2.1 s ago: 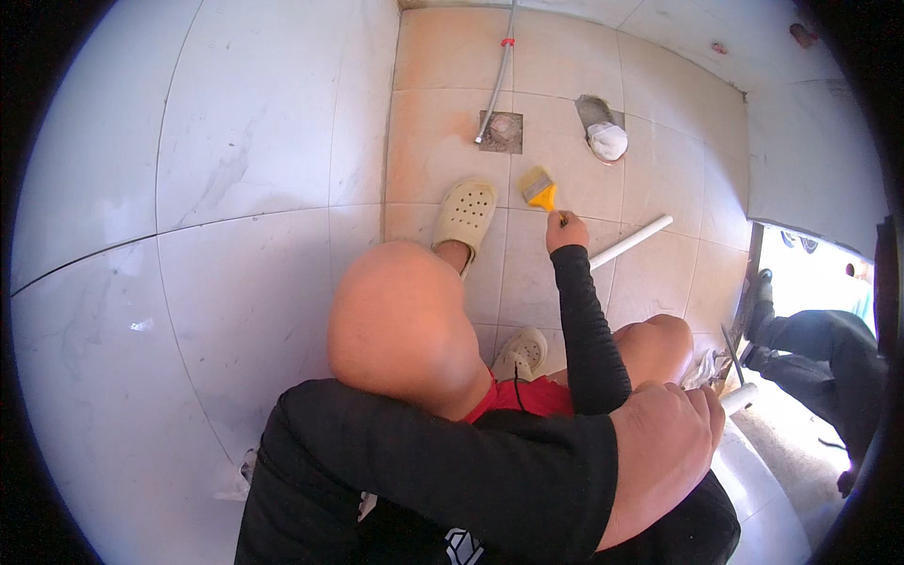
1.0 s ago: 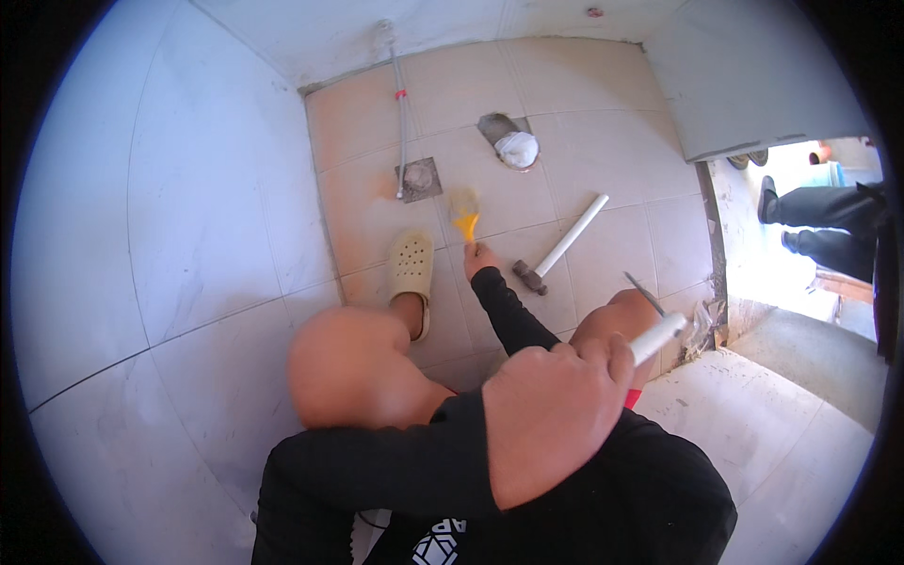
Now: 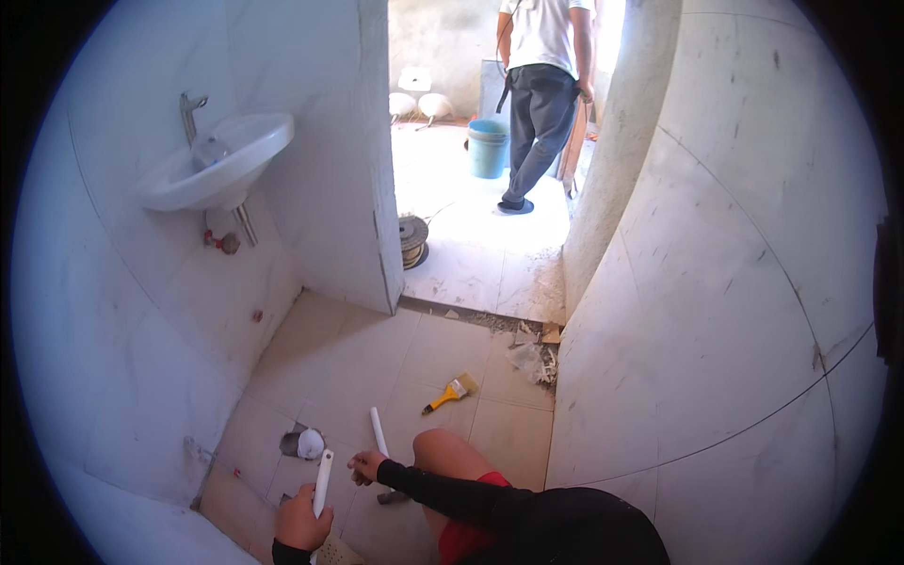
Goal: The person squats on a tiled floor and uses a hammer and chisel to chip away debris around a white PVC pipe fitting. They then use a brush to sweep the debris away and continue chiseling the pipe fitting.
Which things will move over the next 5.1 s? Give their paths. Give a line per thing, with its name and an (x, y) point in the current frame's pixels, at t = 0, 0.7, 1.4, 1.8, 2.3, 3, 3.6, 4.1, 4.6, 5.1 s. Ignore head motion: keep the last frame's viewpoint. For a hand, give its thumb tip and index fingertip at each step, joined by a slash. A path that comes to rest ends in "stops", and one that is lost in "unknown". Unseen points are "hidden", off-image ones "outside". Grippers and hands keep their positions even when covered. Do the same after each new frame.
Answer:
hammer with white handle: (383, 449) (383, 449) (383, 449) (383, 449) (386, 460) (319, 436) (283, 435) (283, 435) (285, 430) (292, 435)
chisel with white pipe handle: (322, 482) (304, 458) (233, 427) (238, 459) (269, 454) (283, 453) stops
left hand: (330, 513)/(312, 493) (311, 484)/(298, 466) (241, 450)/(231, 447) (239, 475)/(234, 479) (271, 468)/(271, 476) (284, 468)/(279, 471) stops
right hand: (349, 464)/(348, 469) (340, 473)/(350, 483) (331, 510)/(334, 507) (345, 506)/(343, 504) (411, 468)/(409, 466) (347, 441)/(363, 438) (292, 429)/(309, 432) (290, 431)/(310, 432) (295, 432)/(316, 435) (305, 433)/(327, 439)

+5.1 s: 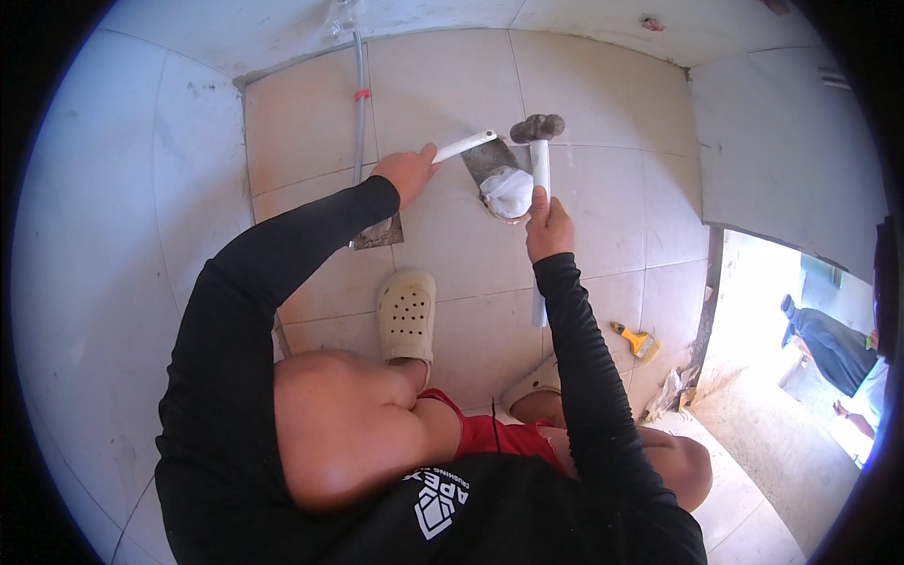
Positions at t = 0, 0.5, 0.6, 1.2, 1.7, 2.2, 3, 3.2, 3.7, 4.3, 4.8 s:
hammer with white handle: (541, 188) (527, 164) (534, 158) (526, 194) (528, 171) (534, 166) (542, 193) (550, 171) (548, 173) (544, 192) (554, 164)
chisel with white pipe handle: (462, 145) (459, 146) (459, 145) (472, 141) (471, 143) (472, 143) (479, 146) (481, 146) (480, 147) (473, 143) (481, 141)
left hand: (439, 165)/(424, 159) (436, 165)/(423, 158) (436, 166)/(422, 160) (449, 159)/(436, 152) (448, 161)/(434, 155) (452, 163)/(437, 159) (457, 164)/(443, 158) (455, 166)/(442, 159) (456, 166)/(443, 158) (450, 161)/(436, 155) (459, 158)/(445, 152)
right hand: (539, 189)/(537, 214) (515, 170)/(524, 188) (523, 171)/(528, 188) (528, 193)/(525, 217) (524, 171)/(533, 191) (517, 160)/(529, 186) (546, 185)/(546, 213) (552, 178)/(554, 198) (534, 175)/(540, 194) (544, 182)/(543, 209) (553, 164)/(552, 188)

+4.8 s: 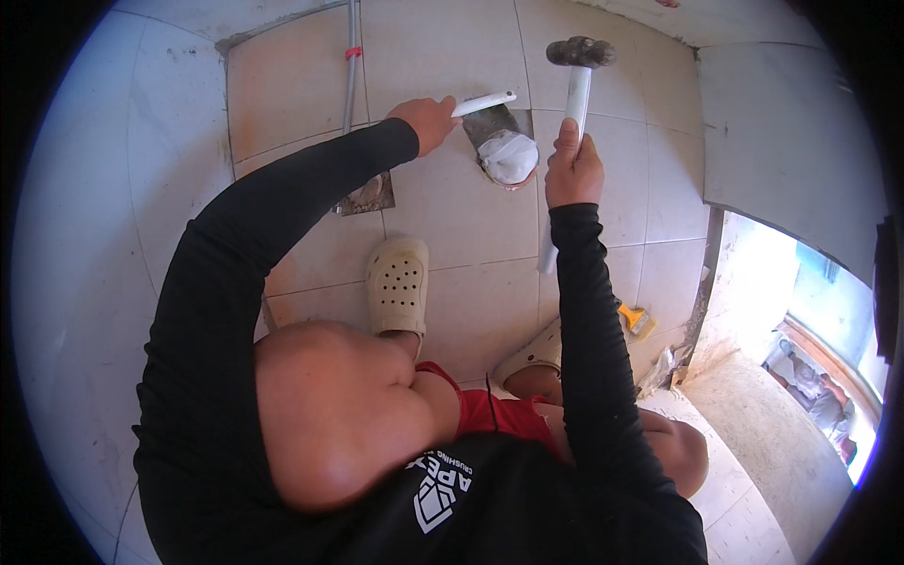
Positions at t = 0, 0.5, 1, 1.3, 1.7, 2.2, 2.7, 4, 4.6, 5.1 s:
hammer with white handle: (573, 126) (554, 131) (563, 151) (558, 159) (575, 147) (539, 151) (561, 162) (562, 148) (567, 153) (550, 163)
chisel with white pipe handle: (480, 103) (481, 105) (473, 106) (485, 106) (487, 107) (490, 108) (474, 105) (484, 118) stops
right hand: (559, 129)/(555, 155) (539, 124)/(544, 152) (560, 149)/(549, 180) (557, 156)/(549, 185) (561, 139)/(551, 161) (540, 135)/(540, 166) (558, 159)/(546, 186) (546, 158)/(553, 178) (560, 153)/(562, 179) (539, 161)/(553, 181)

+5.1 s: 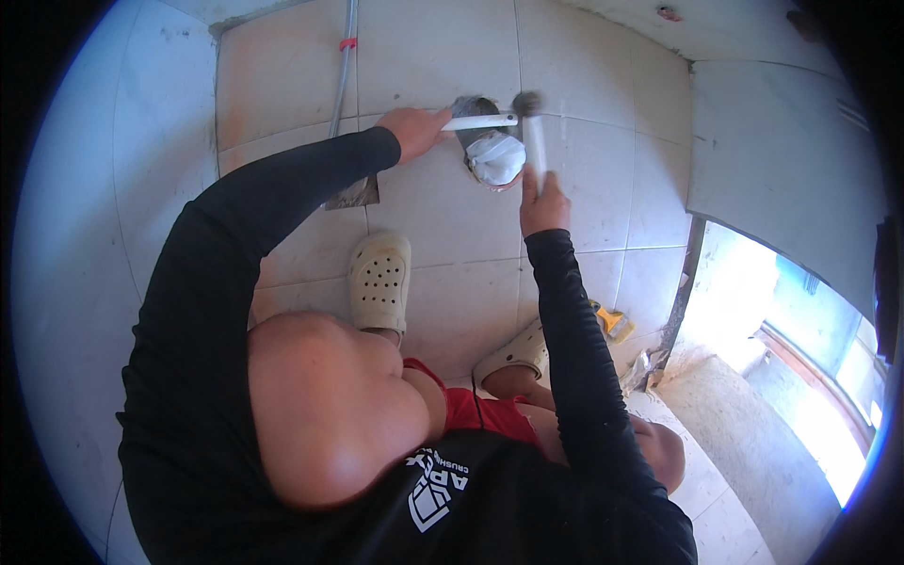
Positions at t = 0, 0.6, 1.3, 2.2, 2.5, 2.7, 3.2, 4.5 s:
hammer with white handle: (538, 167) (546, 169) (546, 163) (538, 129) (550, 145) (551, 150) (544, 103) (547, 143)
chisel with white pipe handle: (479, 121) (477, 114) (465, 118) (469, 111) (459, 105) (455, 107) (455, 108) (466, 110)
left hand: (449, 134)/(438, 121) (455, 133)/(443, 123) (439, 134)/(425, 124) (446, 128)/(431, 120) (440, 123)/(423, 120) (436, 126)/(418, 121) (434, 127)/(418, 121) (445, 127)/(427, 121)
right hand: (527, 164)/(539, 184) (538, 166)/(538, 191) (542, 165)/(539, 193) (523, 123)/(536, 149) (545, 141)/(546, 173) (545, 147)/(543, 179) (531, 108)/(542, 135) (542, 139)/(541, 171)

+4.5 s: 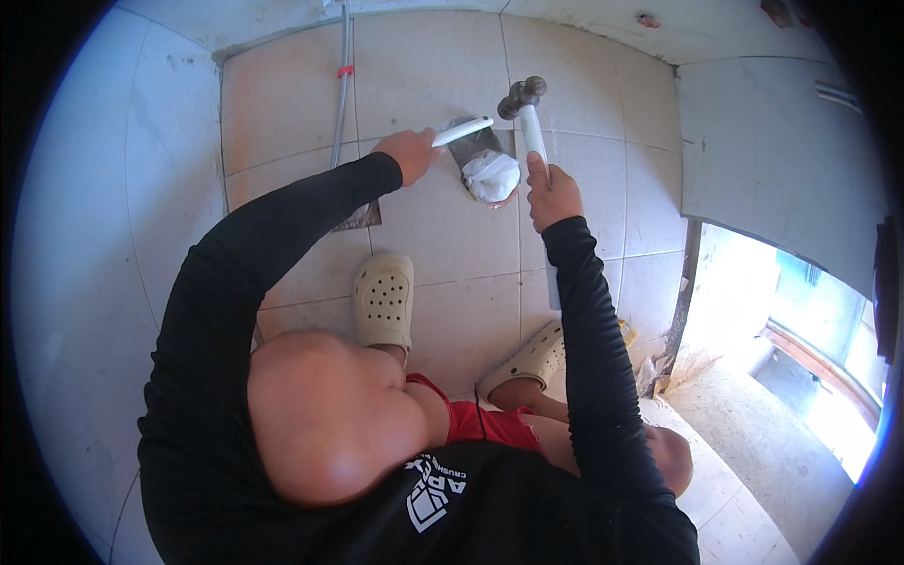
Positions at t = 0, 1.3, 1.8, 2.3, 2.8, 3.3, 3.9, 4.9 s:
hammer with white handle: (538, 158) (531, 163) (523, 166) (537, 161) (543, 164) (512, 143) (516, 145) (525, 145)
chisel with white pipe handle: (460, 131) (470, 128) (475, 128) (473, 127) (451, 123) (448, 125) (450, 126) (445, 119)
left hand: (441, 149)/(424, 143) (450, 140)/(437, 135) (453, 138)/(439, 132) (453, 138)/(437, 131) (432, 138)/(413, 136) stops
right hand: (533, 154)/(534, 186) (523, 153)/(524, 179) (518, 150)/(522, 180) (534, 149)/(528, 179) (542, 160)/(530, 192) (500, 132)/(516, 157) (507, 127)/(521, 153) (515, 135)/(525, 165)

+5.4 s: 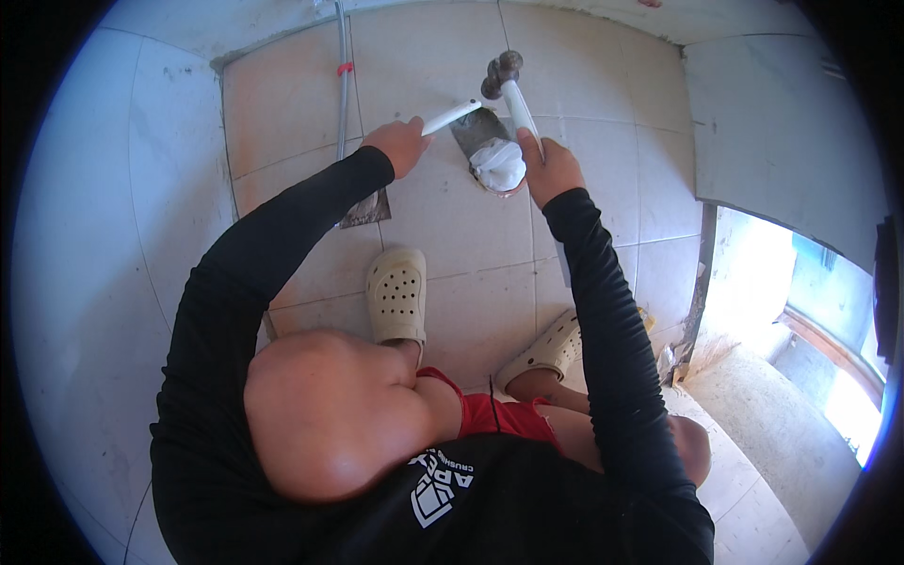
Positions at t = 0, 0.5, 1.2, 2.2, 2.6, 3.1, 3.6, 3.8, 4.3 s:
hammer with white handle: (530, 137) (515, 134) (516, 123) (549, 130) (551, 132) (534, 141) (525, 141) (533, 125) (526, 127)
chisel with white pipe handle: (449, 117) (449, 117) (446, 120) (471, 115) (474, 115) (473, 115) (450, 113) (450, 114) (444, 118)
left hand: (429, 137)/(411, 135) (430, 138)/(411, 136) (428, 140)/(407, 139) (450, 130)/(434, 125) (454, 130)/(438, 127) (452, 129)/(436, 126) (428, 129)/(410, 124) (427, 131)/(410, 126) (421, 139)/(403, 134)
right hand: (521, 129)/(536, 159) (498, 117)/(517, 143) (504, 116)/(514, 141) (536, 124)/(537, 152) (541, 126)/(536, 156) (515, 126)/(533, 144) (521, 135)/(519, 164) (529, 123)/(531, 151) (516, 127)/(522, 152)

